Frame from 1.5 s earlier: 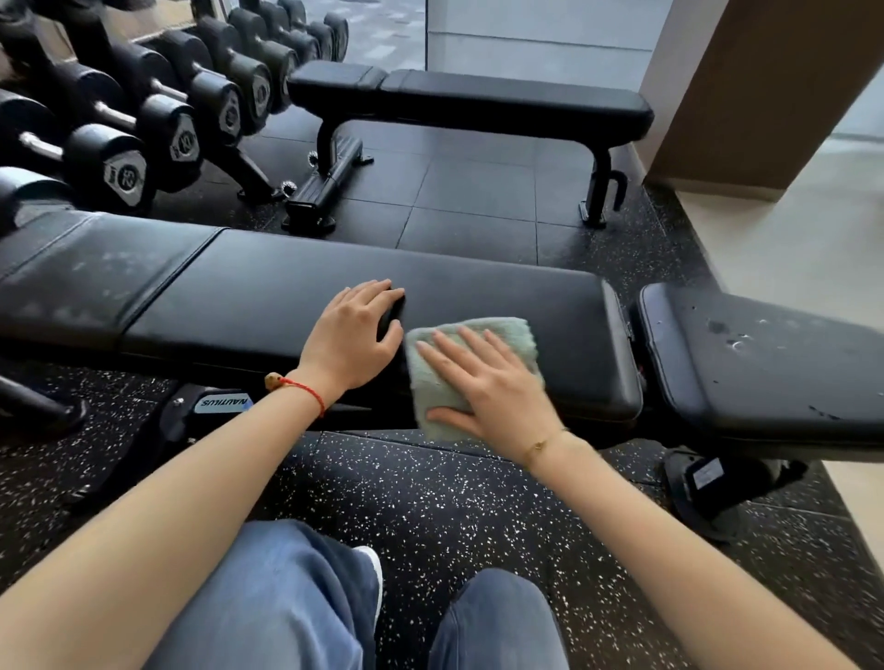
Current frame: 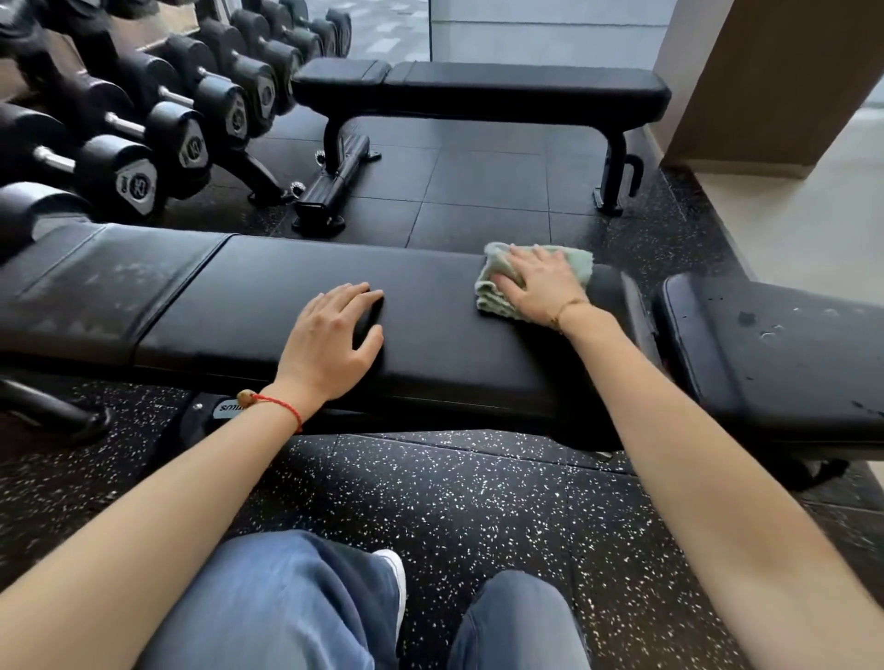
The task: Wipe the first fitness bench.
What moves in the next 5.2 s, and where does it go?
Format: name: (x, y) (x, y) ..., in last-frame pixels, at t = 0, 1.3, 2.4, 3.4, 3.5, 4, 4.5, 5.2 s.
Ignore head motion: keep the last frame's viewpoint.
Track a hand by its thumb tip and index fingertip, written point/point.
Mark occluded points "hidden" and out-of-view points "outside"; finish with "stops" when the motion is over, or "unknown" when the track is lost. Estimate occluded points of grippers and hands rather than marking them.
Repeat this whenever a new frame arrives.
light green cleaning cloth: (532, 280) (599, 346) (606, 319) (492, 383) (449, 376) (581, 361) (558, 306) (490, 290)
right hand: (495, 279)/(500, 251) (562, 348)/(561, 306) (570, 312)/(572, 277) (454, 423)/(450, 358) (412, 414)/(412, 349) (534, 368)/(529, 319) (521, 301)/(523, 268) (459, 293)/(449, 261)

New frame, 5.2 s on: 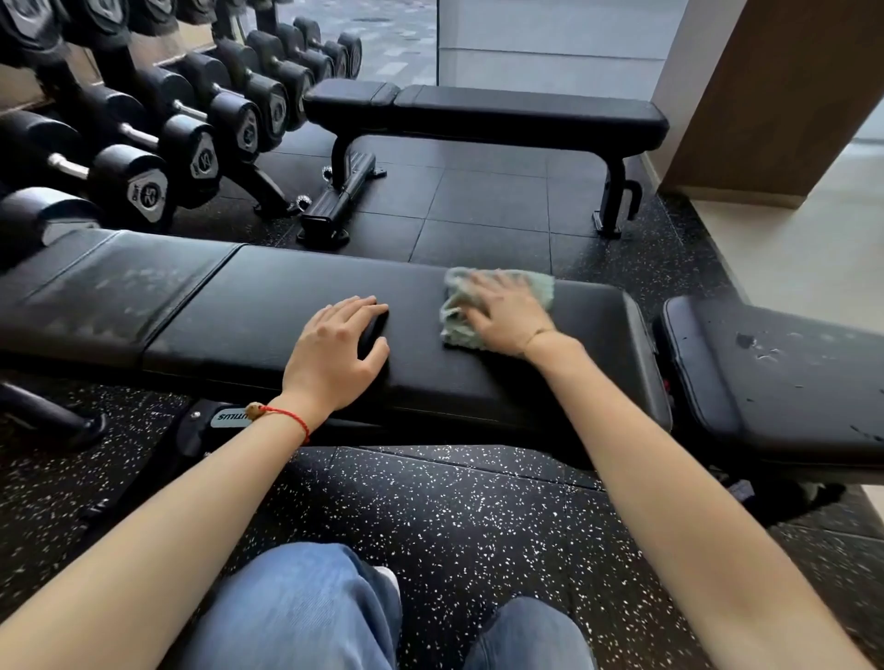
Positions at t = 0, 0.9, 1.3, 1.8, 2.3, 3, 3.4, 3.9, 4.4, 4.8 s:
light green cleaning cloth: (495, 307) (587, 314) (494, 318) (477, 393) (611, 406) (746, 411) (725, 389) (719, 356) (726, 331) (820, 373)
left hand: (382, 340)/(382, 310) (382, 343)/(382, 310) (349, 332)/(345, 303) (345, 332)/(344, 305) (426, 350)/(420, 321) (484, 348)/(473, 323) (534, 358)/(512, 327) (633, 359)/(612, 318) stops
right hand: (464, 308)/(454, 277) (552, 310)/(557, 283) (462, 316)/(455, 283) (443, 426)/(434, 363) (578, 415)/(571, 366) (709, 416)/(705, 373) (682, 390)/(680, 351) (673, 357)/(674, 323) (693, 324)/(688, 299) (786, 362)/(775, 328)

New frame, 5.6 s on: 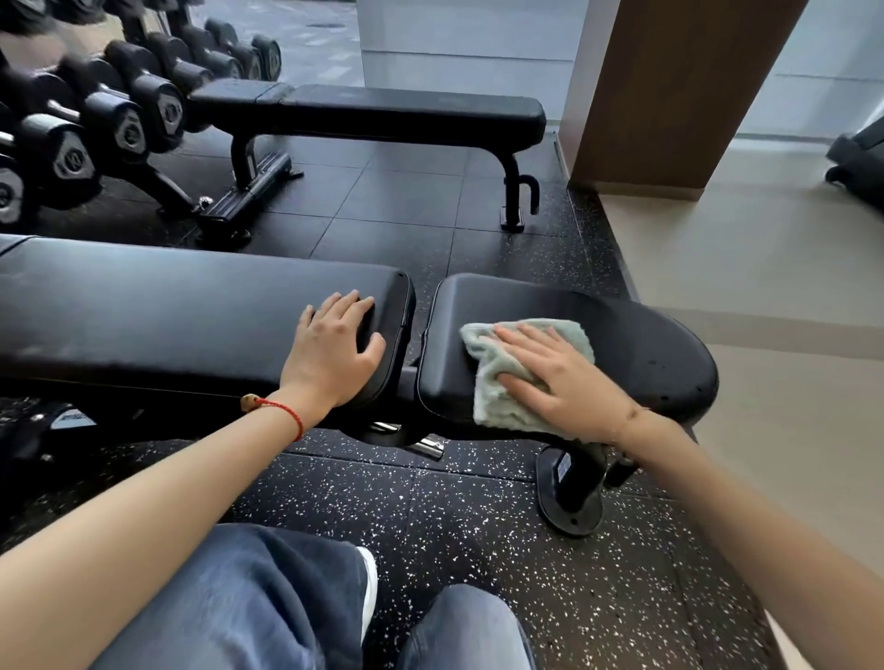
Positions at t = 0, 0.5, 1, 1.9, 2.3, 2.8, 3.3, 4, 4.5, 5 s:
light green cleaning cloth: (525, 373) (491, 394) (595, 379) (556, 338) (500, 393) (545, 400) (659, 378) (490, 322) (504, 321) (517, 338)
left hand: (374, 332)/(367, 297) (377, 331)/(368, 295) (411, 339)/(410, 307) (381, 340)/(377, 304) (372, 337)/(368, 300) stops
right hand: (502, 379)/(486, 335) (448, 427)/(443, 366) (557, 374)/(557, 332) (523, 327)/(526, 294) (467, 424)/(457, 362) (499, 432)/(502, 365) (625, 364)/(632, 330) (456, 314)/(453, 287) (471, 310)/(467, 283) (482, 331)/(471, 307)

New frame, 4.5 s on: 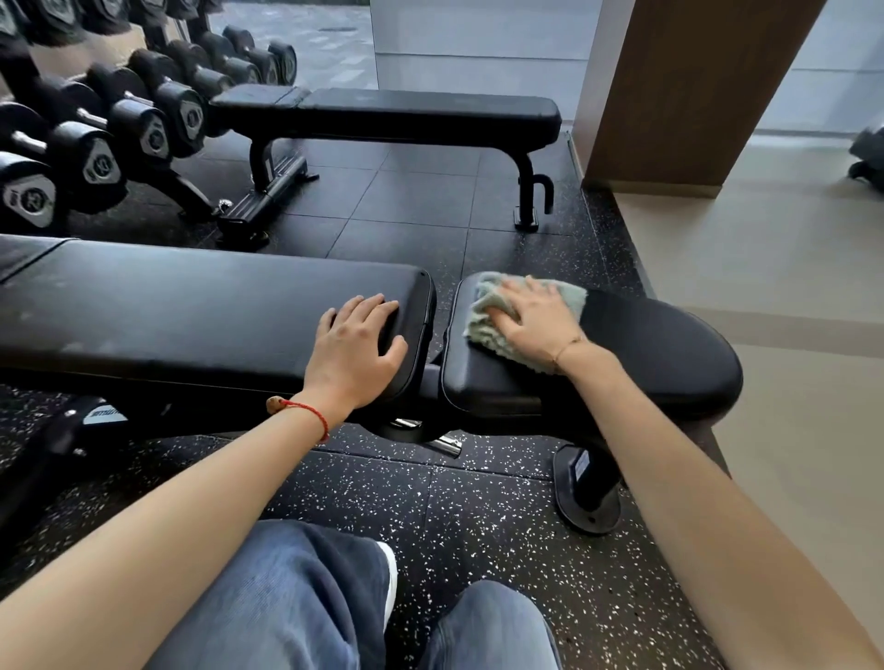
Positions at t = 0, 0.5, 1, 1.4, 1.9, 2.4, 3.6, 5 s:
light green cleaning cloth: (524, 319) (538, 336) (497, 393) (580, 349) (557, 292) (532, 280) (289, 270) (124, 241)
left hand: (398, 336)/(392, 304) (398, 335)/(392, 302) (400, 336)/(394, 302) (405, 307)/(397, 281) (418, 268)/(413, 269) (414, 273)/(412, 267) (165, 262)/(138, 240) outside
right hand: (491, 309)/(487, 282) (504, 328)/(492, 306) (459, 428)/(455, 375) (550, 338)/(552, 308) (532, 273)/(536, 281) (510, 264)/(508, 277) (257, 254)/(277, 262) (93, 228)/(121, 238)

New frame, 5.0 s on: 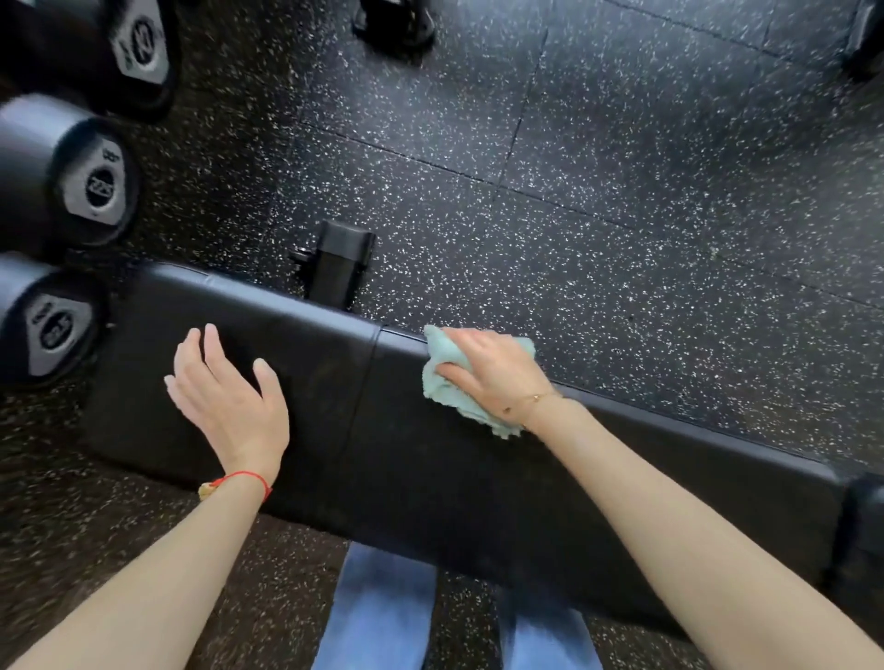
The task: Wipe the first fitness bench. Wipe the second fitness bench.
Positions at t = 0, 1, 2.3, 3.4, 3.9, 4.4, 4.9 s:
light green cleaning cloth: (475, 378) (232, 293) (772, 479) outside hidden hidden hidden
left hand: (254, 366)/(205, 331) (225, 363)/(171, 333) (572, 452)/(538, 403) outside unknown
right hand: (438, 362)/(440, 329) (193, 288)/(199, 257) (746, 471)/(729, 432) outside unknown

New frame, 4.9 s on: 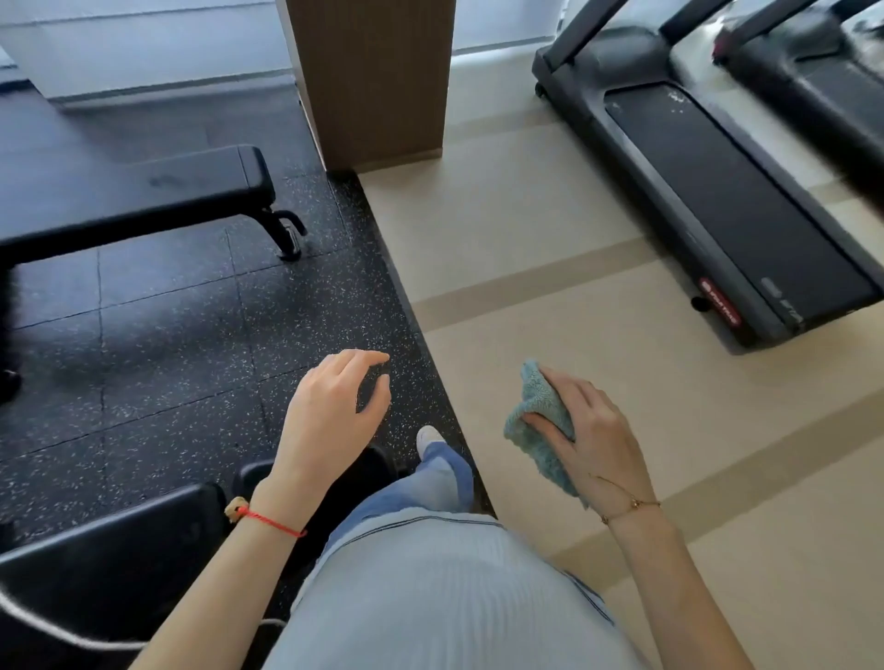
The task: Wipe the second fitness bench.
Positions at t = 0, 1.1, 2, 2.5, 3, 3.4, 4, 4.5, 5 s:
light green cleaning cloth: (548, 426) (238, 58) outside (103, 24) (177, 123) (188, 164) (181, 184) (192, 182) (206, 179)
left hand: (381, 379)/(382, 362) (113, 78)/(111, 75) outside outside (110, 136)/(114, 140) (134, 185)/(127, 176) (134, 186)/(126, 178) (134, 187)/(127, 178) (151, 179)/(145, 170)
right hand: (529, 412)/(540, 367) (218, 56)/(211, 36) outside (87, 28)/(87, 12) (162, 124)/(166, 119) (175, 172)/(171, 161) (174, 191)/(164, 179) (184, 186)/(175, 174) (196, 181)/(190, 169)

